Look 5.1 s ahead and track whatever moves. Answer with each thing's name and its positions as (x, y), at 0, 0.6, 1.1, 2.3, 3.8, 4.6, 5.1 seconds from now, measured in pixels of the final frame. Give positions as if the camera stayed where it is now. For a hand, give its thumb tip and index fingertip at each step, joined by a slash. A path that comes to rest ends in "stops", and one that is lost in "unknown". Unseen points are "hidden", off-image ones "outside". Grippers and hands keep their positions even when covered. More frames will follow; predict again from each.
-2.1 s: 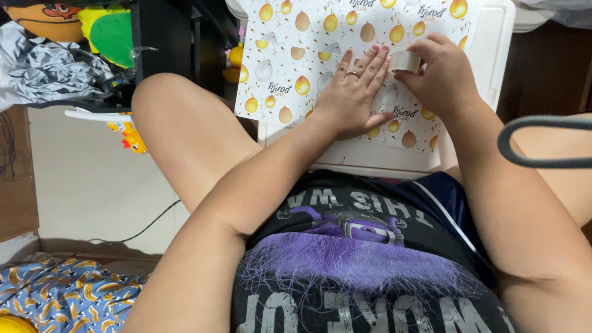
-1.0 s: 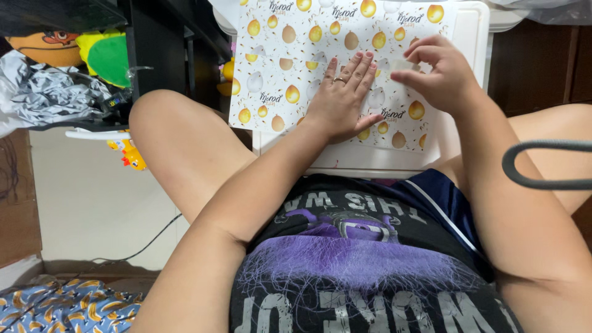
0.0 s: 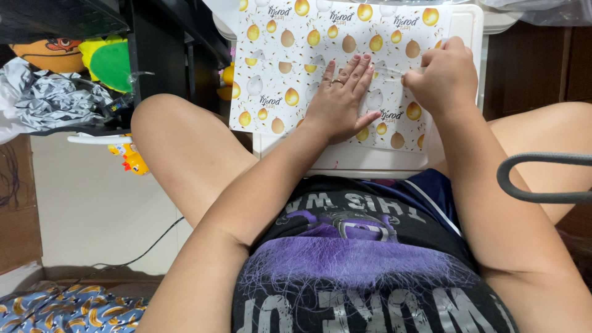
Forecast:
roll of clear tape: hidden hidden hidden (421, 84) hidden (426, 80) (425, 67)
left hand: (379, 114)/(369, 66) (398, 119)/(397, 73) (352, 106)/(343, 66) (402, 118)/(404, 70) (405, 104)/(396, 55) (394, 116)/(413, 76) (401, 114)/(409, 75)
right hand: (406, 78)/(423, 66) (410, 73)/(421, 68) (407, 75)/(422, 70) (416, 68)/(427, 75) (423, 76)/(438, 73) (426, 72)/(437, 76) (414, 66)/(431, 57)

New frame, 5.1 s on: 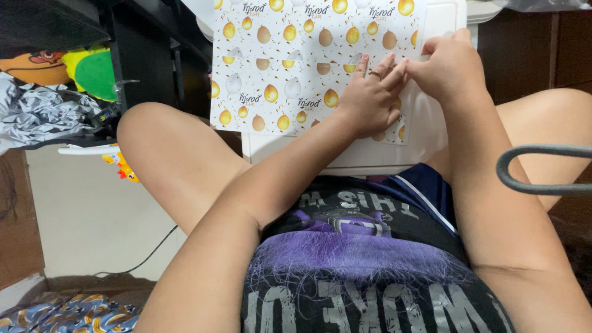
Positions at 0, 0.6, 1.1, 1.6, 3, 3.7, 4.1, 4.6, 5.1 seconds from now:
balloon-patterned wrapping paper: (313, 67) (313, 67) (313, 67) (312, 51) (325, 88) (349, 104) (335, 108) (358, 113) (360, 155)
roll of clear tape: (421, 61) (420, 44) (420, 44) (412, 27) (380, 4) stops
blue-handled scissors: hidden outside outside outside (469, 29) (418, 48) (392, 58) (392, 70) (382, 98)
left hand: (397, 109)/(403, 70) (400, 89)/(406, 47) (394, 48)/(411, 11) (419, 28)/(414, 7) (403, 46)/(397, 2) (348, 154)/(372, 112) (327, 184)/(346, 171) (367, 200)/(362, 194) (362, 101)/(362, 95)
right hand: (408, 61)/(425, 51) outside outside outside (479, 67)/(497, 55) (432, 76)/(450, 60) (407, 83)/(424, 67) (412, 90)/(426, 78) (404, 115)/(416, 91)

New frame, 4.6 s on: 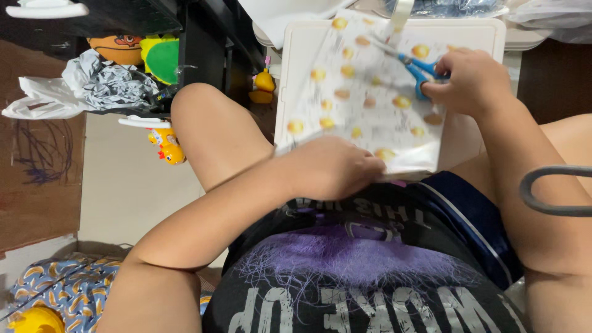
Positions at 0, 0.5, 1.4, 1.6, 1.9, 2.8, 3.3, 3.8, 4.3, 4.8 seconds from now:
balloon-patterned wrapping paper: (370, 97) (368, 139) (356, 127) stops
roll of clear tape: (401, 11) (401, 11) (370, 29) (363, 32) (366, 32) (366, 31) (366, 28) stops
blue-handled scissors: (409, 62) (395, 89) (421, 54) (420, 52) (421, 51) (416, 44) (416, 43) (416, 43) (417, 42) (424, 44)
left hand: (370, 179)/(366, 174) (375, 85)/(376, 80) (365, 30)/(353, 39) (363, 27)/(354, 34) (370, 27)/(353, 42) (369, 26)/(349, 40) (368, 24)/(350, 38) stops
right hand: (426, 85)/(442, 74) (416, 108)/(430, 86) (444, 84)/(465, 58) (445, 81)/(465, 54) (450, 75)/(470, 56) (446, 63)/(456, 47) (445, 61)/(459, 48) (446, 61)/(458, 46) (447, 58)/(461, 47) (454, 72)/(472, 45)

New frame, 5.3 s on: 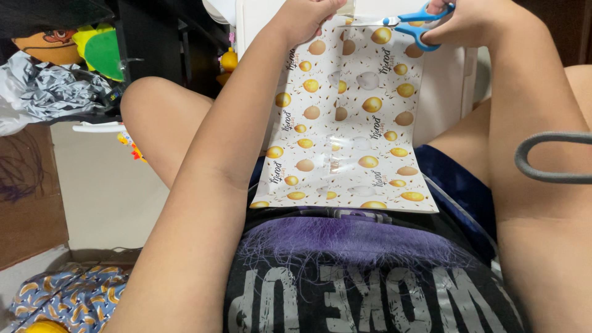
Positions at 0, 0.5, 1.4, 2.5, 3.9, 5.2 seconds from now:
roll of clear tape: (345, 6) (345, 10) hidden (273, 17) (281, 14) (278, 29)
blue-handled scissors: (395, 22) (394, 18) (394, 21) (436, 15) (447, 13) (447, 13)
left hand: (343, 0)/(327, 19) (342, 3)/(326, 22) outside/(324, 14) (281, 31)/(271, 1) (281, 25)/(281, 1) (282, 100)/(280, 98)
right hand: (425, 43)/(439, 20) (427, 34)/(439, 24) (422, 52)/(442, 19) (422, 46)/(441, 29) (357, 59)/(368, 22) (394, 95)/(414, 86)

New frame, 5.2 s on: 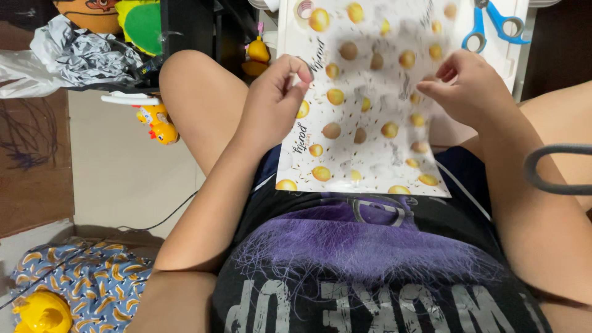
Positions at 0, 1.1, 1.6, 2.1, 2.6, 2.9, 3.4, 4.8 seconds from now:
balloon-patterned wrapping paper: (372, 97) (384, 27) (384, 54) (390, 32) (390, 32) (390, 32) (390, 32) (389, 48)
left hand: (308, 83)/(306, 81) (374, 98)/(382, 55) (381, 127)/(384, 64) (377, 91)/(373, 45) (382, 103)/(375, 50) (378, 111)/(374, 56) (377, 115)/(376, 55) (339, 87)/(331, 71)
right hand: (421, 88)/(443, 80) (436, 51)/(450, 39) (392, 81)/(389, 57) (387, 74)/(383, 42) (380, 35)/outside (380, 52)/(386, 10) (381, 2)/outside (364, 153)/(349, 98)

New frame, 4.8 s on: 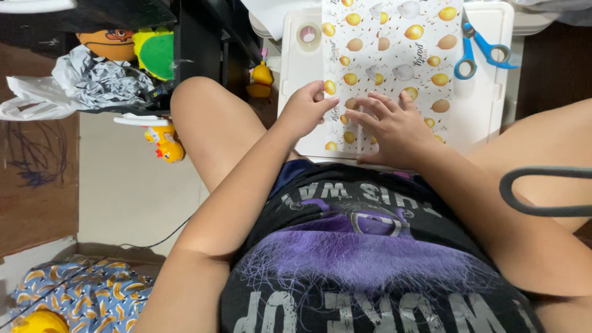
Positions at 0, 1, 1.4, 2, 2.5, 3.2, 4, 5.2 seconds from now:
balloon-patterned wrapping paper: (387, 65) (377, 25) (378, 22) (381, 22) (375, 25) (379, 25) (377, 30) (378, 34)
left hand: (338, 101)/(330, 86) (326, 80)/(323, 64) (333, 88)/(336, 73) (338, 120)/(352, 111) (323, 104)/(328, 98) (333, 91)/(328, 91) (328, 98)/(312, 97) (372, 150)/(372, 104)
right hand: (363, 166)/(348, 112) (400, 81)/(397, 86) (373, 128)/(368, 111) (366, 113)/(368, 111) (390, 111)/(392, 110) (419, 94)/(425, 98) (411, 100)/(429, 104) (410, 101)/(423, 100)

